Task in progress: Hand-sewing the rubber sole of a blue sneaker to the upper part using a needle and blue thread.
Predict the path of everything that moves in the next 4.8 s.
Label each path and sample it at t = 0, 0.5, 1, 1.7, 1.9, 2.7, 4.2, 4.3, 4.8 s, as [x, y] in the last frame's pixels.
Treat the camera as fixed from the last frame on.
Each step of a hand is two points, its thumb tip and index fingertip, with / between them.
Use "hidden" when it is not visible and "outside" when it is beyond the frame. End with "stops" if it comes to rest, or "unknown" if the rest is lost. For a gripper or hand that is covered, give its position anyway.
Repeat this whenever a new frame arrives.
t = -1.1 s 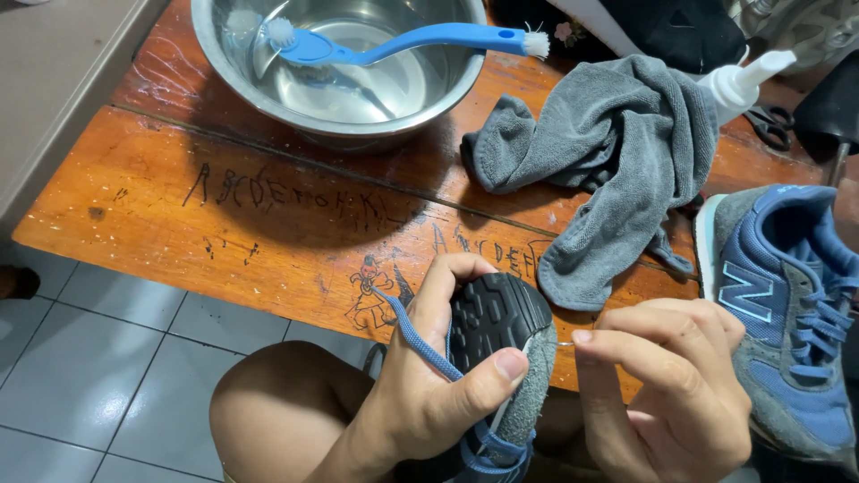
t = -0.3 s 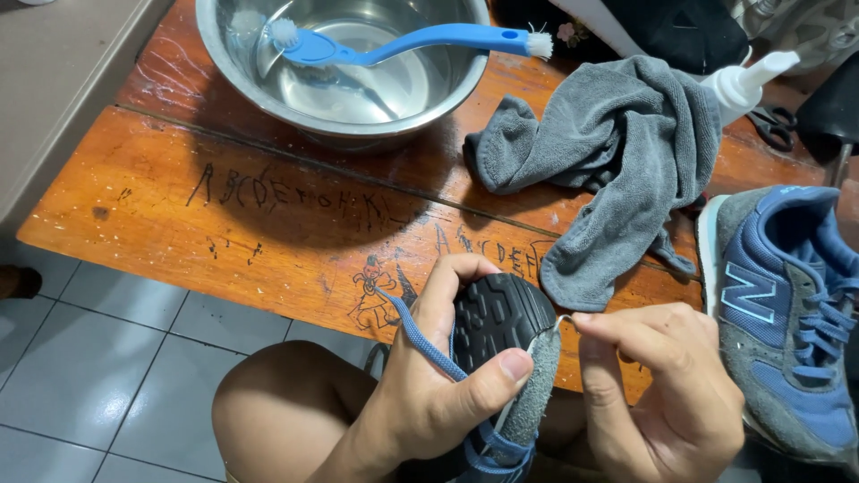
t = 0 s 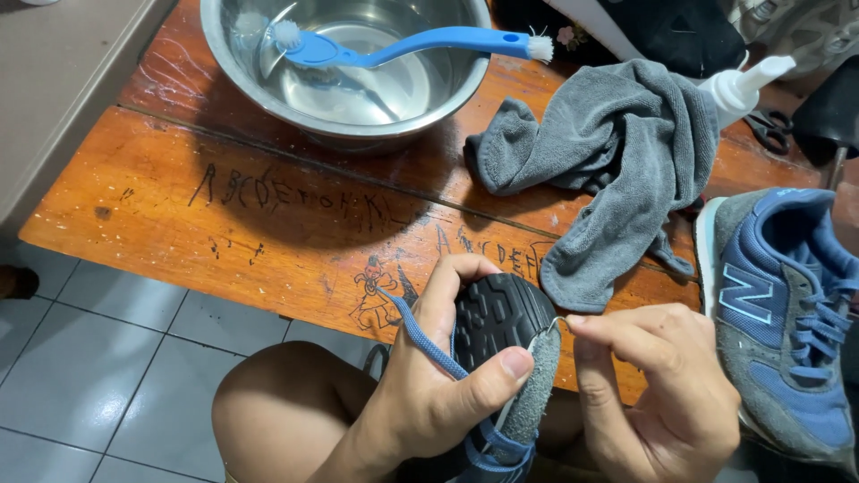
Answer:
blue and grey sneaker with black sole: [503, 339] [505, 339] [505, 339] [531, 368] [551, 387] [582, 410] [583, 404] [585, 406] [595, 428]
thin metal needle: [560, 318] [571, 328] [563, 334] [596, 367] [618, 392] [644, 419] [647, 414] [649, 415] [660, 447]
left hand: [522, 360]/[499, 284] [522, 358]/[498, 283] [520, 358]/[501, 283] [546, 390]/[519, 297] [572, 410]/[539, 321] [603, 434]/[576, 352] [599, 427]/[575, 346] [602, 432]/[575, 345] [620, 459]/[588, 361]
right hand: [579, 332]/[578, 322] [590, 338]/[590, 328] [578, 336]/[578, 329] [631, 362]/[604, 359] [651, 387]/[624, 383] [677, 410]/[658, 410] [687, 410]/[660, 409] [687, 407]/[664, 412] [696, 448]/[679, 437]

